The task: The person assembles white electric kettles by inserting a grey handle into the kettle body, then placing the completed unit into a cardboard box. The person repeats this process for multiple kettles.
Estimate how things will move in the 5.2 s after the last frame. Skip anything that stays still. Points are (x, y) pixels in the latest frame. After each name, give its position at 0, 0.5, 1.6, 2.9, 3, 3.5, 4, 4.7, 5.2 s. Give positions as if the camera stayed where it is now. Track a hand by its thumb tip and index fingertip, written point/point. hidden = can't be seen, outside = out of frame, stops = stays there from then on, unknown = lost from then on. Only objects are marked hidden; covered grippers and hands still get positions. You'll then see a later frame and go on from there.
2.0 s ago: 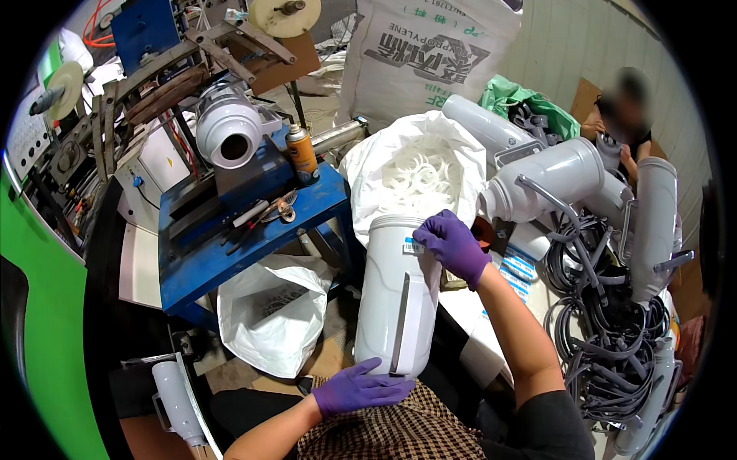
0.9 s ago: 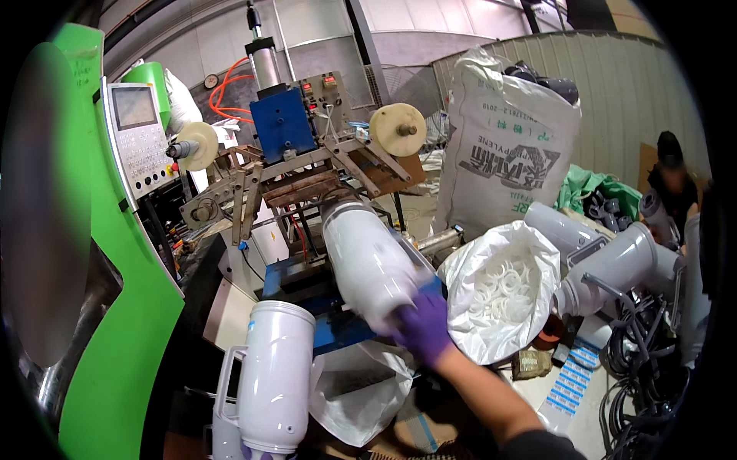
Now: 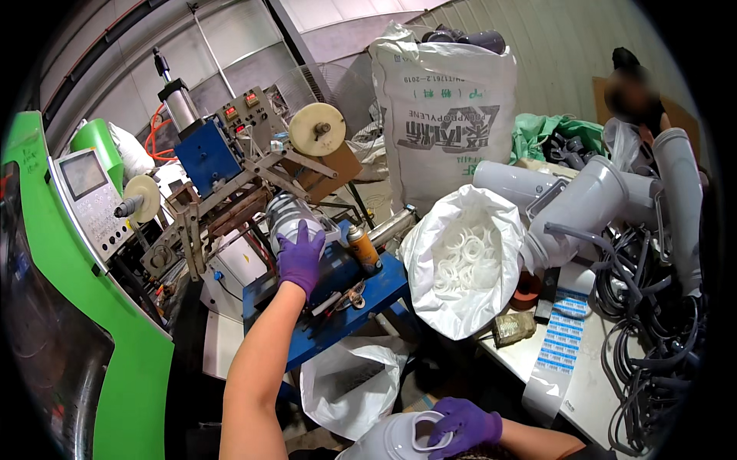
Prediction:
white kettle body: (293, 221) (293, 240) stops
white kettle body: (394, 439) (391, 443) (406, 420) (400, 421) (403, 416) (391, 425) (384, 429) (501, 114) (521, 171)
grey arched handle: hidden hidden (497, 238) (367, 285) (376, 289) (353, 301) (369, 300) (534, 117) hidden
left hand: (312, 261)/(319, 231) outside/(386, 450) (369, 351)/(384, 347) (357, 352)/(348, 329) (351, 351)/(355, 342) (343, 358)/(356, 346) (359, 358)/(364, 349) (366, 420)/(374, 420) (416, 427)/(421, 425)
right hand: (430, 455)/(430, 440) (482, 331)/(494, 339) (533, 333)/(530, 310) (409, 317)/(399, 321) (412, 322)/(396, 319) (435, 310)/(401, 331) (406, 325)/(376, 341) (540, 183)/(524, 182) (484, 305)/(469, 208)

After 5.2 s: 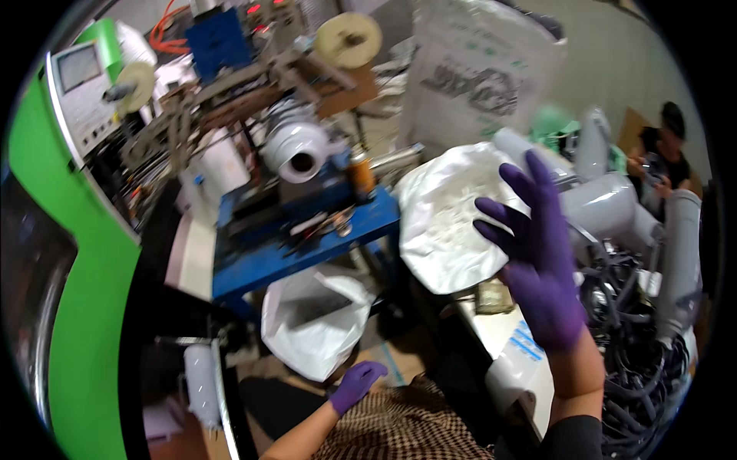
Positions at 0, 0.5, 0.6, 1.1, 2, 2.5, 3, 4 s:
white kettle body: (201, 383) (201, 383) (201, 383) (201, 383) (193, 401) outside (350, 355) (364, 385)
left hand: (379, 374)/(384, 372) (395, 398)/(395, 400) (398, 398)/(398, 399) (260, 372)/(263, 365) (192, 435)/(198, 428) outside (287, 385)/(266, 372) (411, 418)/(404, 384)
right hand: (514, 264)/(524, 157) outside/(207, 401) outside/(212, 407) (399, 363)/(387, 309) (394, 362)/(386, 353) (392, 373)/(383, 364) (444, 336)/(431, 336) (407, 428)/(396, 410)

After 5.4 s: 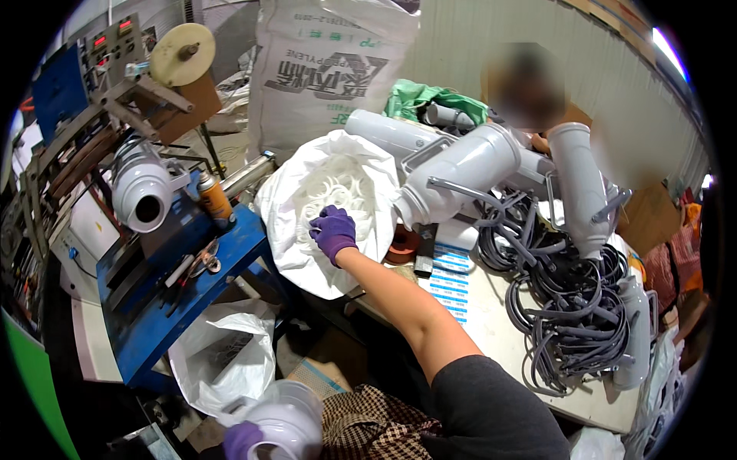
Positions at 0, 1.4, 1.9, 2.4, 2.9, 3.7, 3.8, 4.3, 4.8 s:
white kettle body: (282, 423) hidden hidden hidden hidden (303, 400) (297, 398) (283, 325) (297, 317)
white plastic ring: hidden (477, 323) (481, 328) (467, 331) (410, 371) (333, 411) (333, 409) hidden hidden
left hand: (289, 437)/(251, 418) (344, 412)/(343, 384) (358, 416)/(361, 391) (340, 414)/(340, 383) (343, 428)/(337, 402) (343, 425)/(345, 403) (341, 424)/(340, 397) (307, 423)/(325, 419) (318, 398)/(341, 401)
right hand: (313, 234)/(315, 229) (470, 338)/(477, 331) (468, 342)/(472, 330) (450, 349)/(454, 334) (326, 413)/(325, 412) (330, 427)/(325, 421) (336, 427)/(328, 421) (440, 320)/(443, 308) (390, 289)/(394, 285)

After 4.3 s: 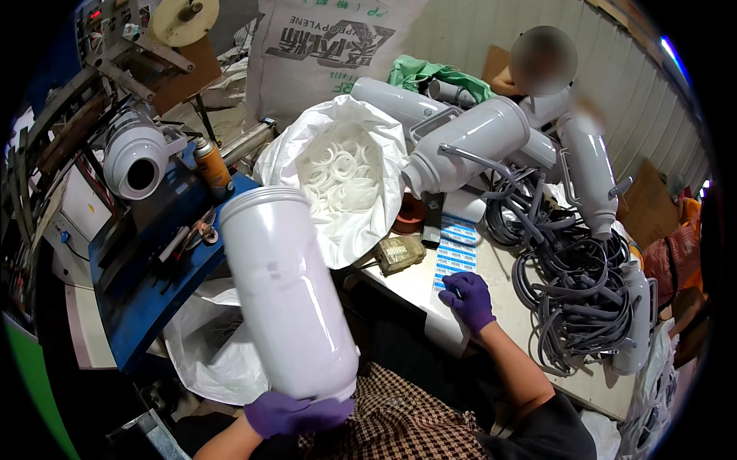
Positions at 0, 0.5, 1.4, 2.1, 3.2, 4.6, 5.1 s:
white kettle body: (136, 155) (136, 155) (136, 155) (208, 245) (370, 397) (281, 370) (285, 385)
white kettle body: (288, 297) (302, 288) (270, 308) (93, 369) (50, 242) stops
grey arched handle: hidden hidden hidden hidden hidden (548, 148) (198, 254)
small blue and white sticker: hidden (398, 253) (318, 218) hidden hidden hidden hidden
left hand: (312, 404)/(331, 399) (321, 377)/(346, 379) (297, 410)/(260, 371) (151, 456)/(115, 424) (348, 433)/(374, 398) (214, 319)/(227, 311) (211, 326)/(223, 308)
right hand: (446, 292)/(449, 281) (399, 258)/(403, 255) (316, 198)/(320, 209) (291, 307)/(298, 279) (363, 325)/(363, 330) (540, 177)/(544, 170) (251, 288)/(243, 286)

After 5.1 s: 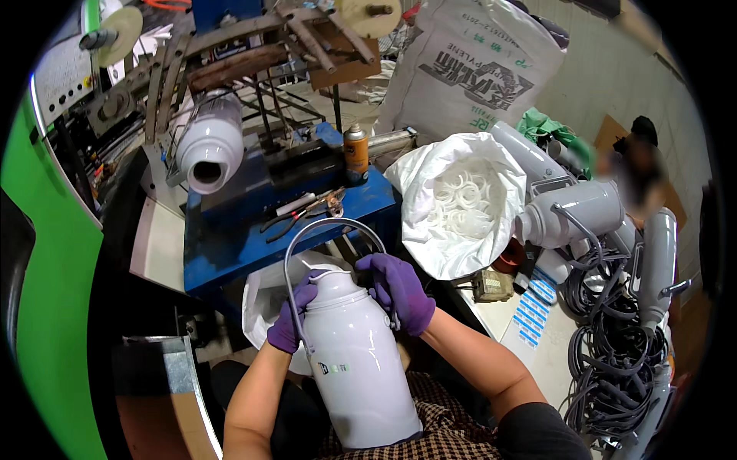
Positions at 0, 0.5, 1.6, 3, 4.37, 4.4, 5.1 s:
white kettle body: (357, 362) (357, 363) (353, 356) (587, 117) hidden hidden hidden
grey arched handle: (334, 221) (341, 248) (356, 228) (604, 164) hidden hidden hidden
left hand: (314, 287)/(331, 276) (325, 288)/(343, 277) (318, 280)/(327, 282) (299, 278)/(312, 268) outside outside outside
right hand: (376, 267)/(365, 263) (363, 280)/(366, 286) (392, 272)/(393, 272) (583, 153)/(573, 147) (467, 308)/(465, 285) (466, 309)/(464, 287) (457, 318)/(451, 314)

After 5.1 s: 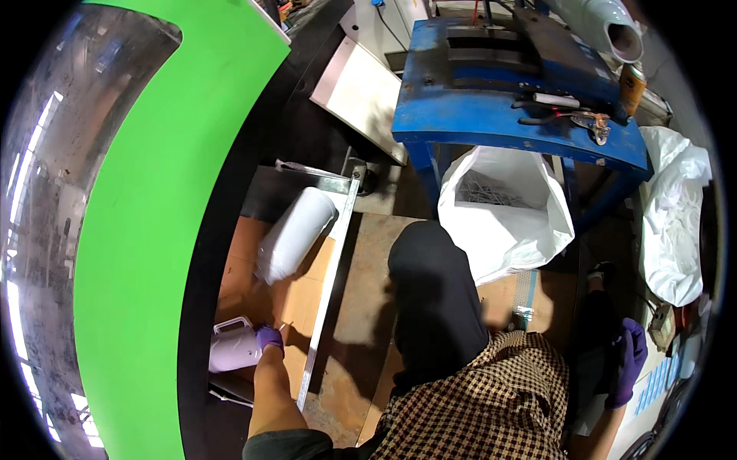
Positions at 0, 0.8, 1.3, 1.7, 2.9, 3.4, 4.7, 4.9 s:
white kettle body: (236, 348) (283, 327) (664, 342) (558, 239) (593, 218) (590, 246) (609, 290) (609, 296)
white plastic ring: hidden hidden hidden hidden hidden (631, 340) (525, 263) (532, 272)
left hand: (274, 329)/(268, 324) (286, 320)/(251, 297) (564, 312)/(589, 259) (547, 305)/(568, 270) (545, 240)/(543, 191) (528, 239)/(531, 195) (528, 288)/(546, 251) (527, 295)/(550, 259)
right hand: (627, 332)/(625, 322) (602, 346)/(602, 339) (567, 372)/(586, 358) (526, 311)/(530, 286) (682, 245)/(685, 237) (628, 359)/(627, 348) (515, 280)/(517, 267) (532, 283)/(529, 276)

